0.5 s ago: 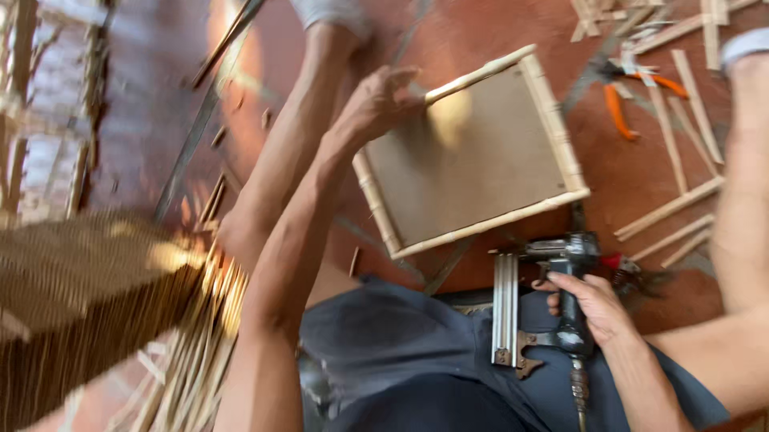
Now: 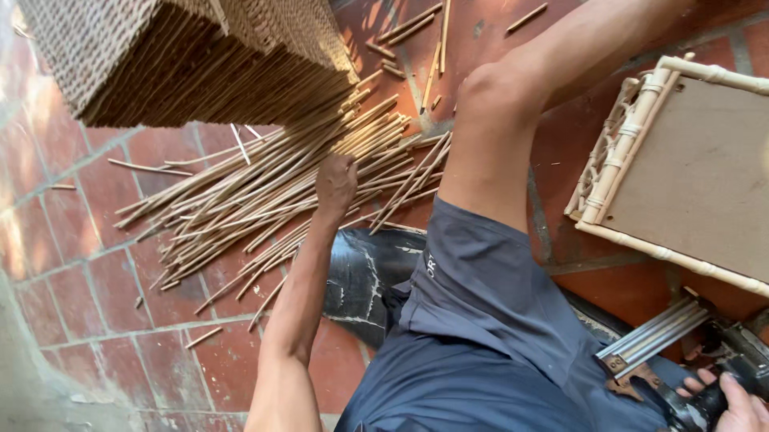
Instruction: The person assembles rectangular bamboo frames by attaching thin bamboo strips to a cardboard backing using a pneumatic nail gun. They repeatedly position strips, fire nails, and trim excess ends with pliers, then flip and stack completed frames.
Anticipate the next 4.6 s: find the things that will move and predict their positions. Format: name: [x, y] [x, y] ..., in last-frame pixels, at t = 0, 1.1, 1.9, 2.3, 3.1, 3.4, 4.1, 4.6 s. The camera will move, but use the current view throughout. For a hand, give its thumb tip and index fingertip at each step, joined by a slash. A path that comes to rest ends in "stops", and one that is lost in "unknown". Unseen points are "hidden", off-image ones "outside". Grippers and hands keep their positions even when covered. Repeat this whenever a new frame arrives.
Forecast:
pneumatic nail gun: [719, 366] [733, 410] stops
pair of long thin bamboo strips: hidden [521, 186] [509, 223] [550, 101] [561, 90] [567, 92] [566, 96] [557, 94]
left hand: [359, 159]/[355, 154] [557, 190]/[560, 193] [545, 239]/[563, 231] [622, 115]/[635, 106] [638, 109]/[639, 98] [640, 110]/[635, 97] [622, 117]/[616, 109] [600, 104]/[596, 90]
right hand: [729, 370]/[715, 364] [696, 311]/[751, 293] outside outside outside outside outside [745, 342]/[763, 359]

